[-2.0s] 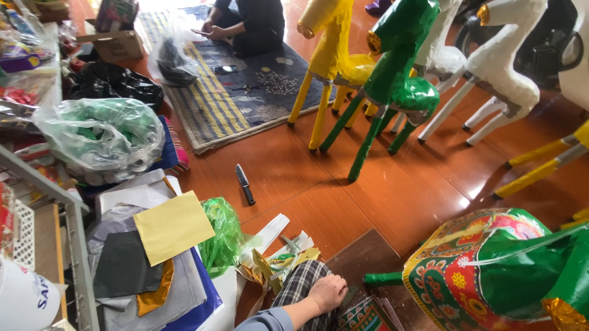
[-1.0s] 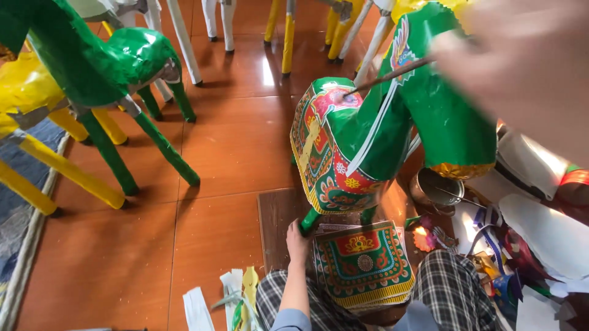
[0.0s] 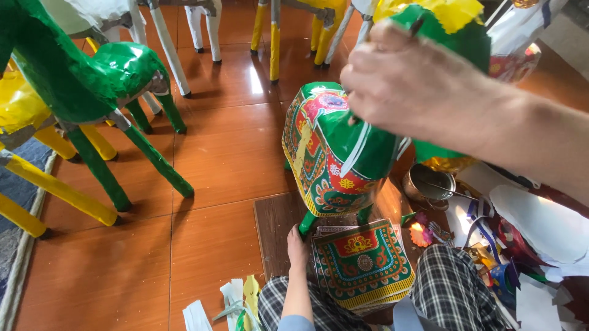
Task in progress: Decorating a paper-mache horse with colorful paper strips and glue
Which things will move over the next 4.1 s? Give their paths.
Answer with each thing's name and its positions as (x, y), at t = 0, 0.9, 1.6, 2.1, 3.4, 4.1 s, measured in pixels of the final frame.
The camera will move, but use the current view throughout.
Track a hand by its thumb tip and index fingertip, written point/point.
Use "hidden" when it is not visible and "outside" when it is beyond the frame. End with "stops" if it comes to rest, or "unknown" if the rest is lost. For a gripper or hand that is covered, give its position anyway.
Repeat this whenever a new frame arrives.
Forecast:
long thin glue brush: (382, 74) (541, 95) (518, 63) (522, 86) (463, 193) (463, 193)
left hand: (311, 231)/(299, 223) (305, 262)/(299, 255) (320, 285)/(321, 282) (320, 286)/(321, 284) outside (373, 321)/(368, 313)
right hand: (383, 84)/(375, 92) outside/(582, 99) (574, 78)/(562, 67) (584, 87)/(578, 76) (436, 250)/(434, 246) (487, 271)/(488, 268)

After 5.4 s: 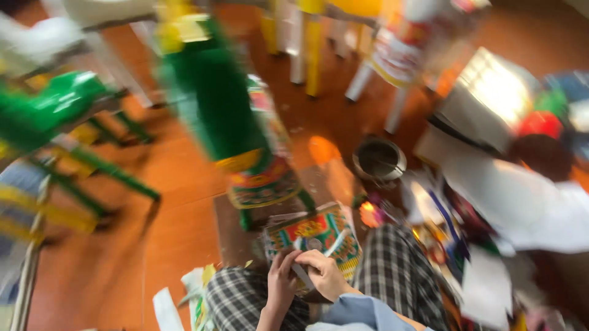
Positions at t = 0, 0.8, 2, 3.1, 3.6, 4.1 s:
purple paper strip: (302, 274) (209, 222) (249, 142) (252, 143) (249, 122) (250, 122)
left hand: (293, 270)/(300, 252) (102, 255)/(106, 246) (166, 151)/(165, 151) (210, 120)/(208, 117) (203, 137)/(206, 121) (189, 137)/(202, 123)
right hand: (305, 265)/(295, 260) (355, 186)/(351, 187) (331, 107)/(332, 103) (269, 119)/(256, 103) (267, 115)/(264, 123) (275, 113)/(282, 111)

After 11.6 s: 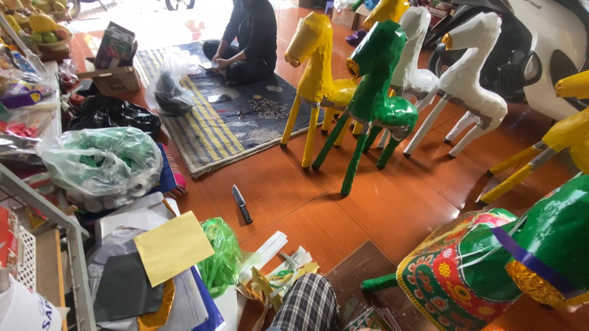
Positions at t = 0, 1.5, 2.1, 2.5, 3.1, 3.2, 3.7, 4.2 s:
white paper strip tassel: hidden outside outside outside outside outside (385, 300) (442, 220)

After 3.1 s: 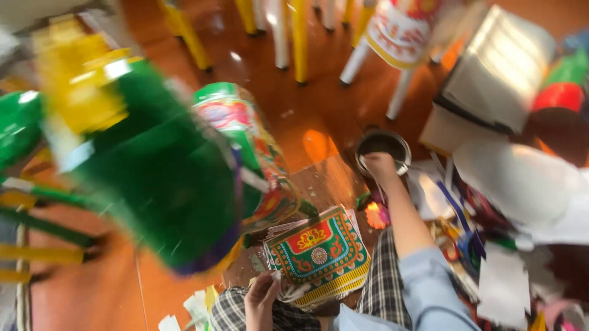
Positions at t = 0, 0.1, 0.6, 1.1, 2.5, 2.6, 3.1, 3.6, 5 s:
white paper strip tassel: (291, 292) (280, 295) (230, 316) (118, 273) outside outside outside (185, 326) (158, 293)
white paper strip tassel: (366, 165) (367, 176) (344, 221) (353, 230) (268, 283) (263, 288) (252, 267) (272, 248) (250, 228)
left hand: (277, 281)/(276, 274) (275, 285)/(273, 271) (217, 294)/(225, 283) (104, 248)/(90, 227) (231, 310)/(231, 285) (233, 311)/(233, 282) (233, 297)/(235, 286) (172, 308)/(172, 279) (163, 284)/(127, 259)
right hand: (362, 159)/(362, 159) (362, 169)/(360, 165) (340, 228)/(336, 219) (350, 232)/(346, 224) (239, 302)/(232, 305) (240, 303)/(232, 306) (243, 299)/(235, 303) (260, 260)/(243, 256) (209, 217)/(207, 206)

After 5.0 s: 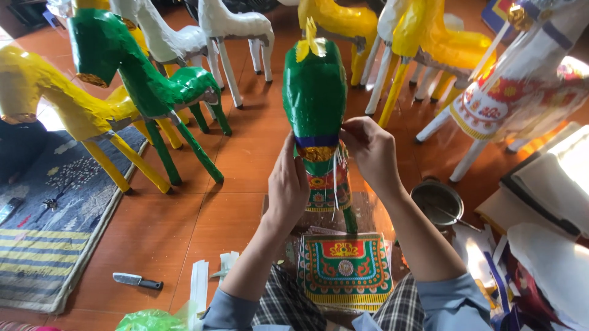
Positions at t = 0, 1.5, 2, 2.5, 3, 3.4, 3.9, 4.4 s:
white paper strip tassel: (296, 158) (301, 181) (297, 182) (295, 182) (297, 180) (298, 184) hidden hidden
left hand: (298, 158)/(292, 131) (291, 162)/(288, 135) (293, 162)/(288, 135) (287, 159)/(283, 134) (290, 161)/(288, 136) (294, 171)/(284, 146) (291, 166)/(284, 136) (287, 153)/(286, 131)
right hand: (337, 133)/(340, 125) (347, 149)/(335, 136) (345, 148)/(334, 135) (350, 143)/(341, 132) (346, 148)/(341, 133) (344, 160)/(345, 139) (335, 150)/(331, 127) (339, 146)/(335, 126)

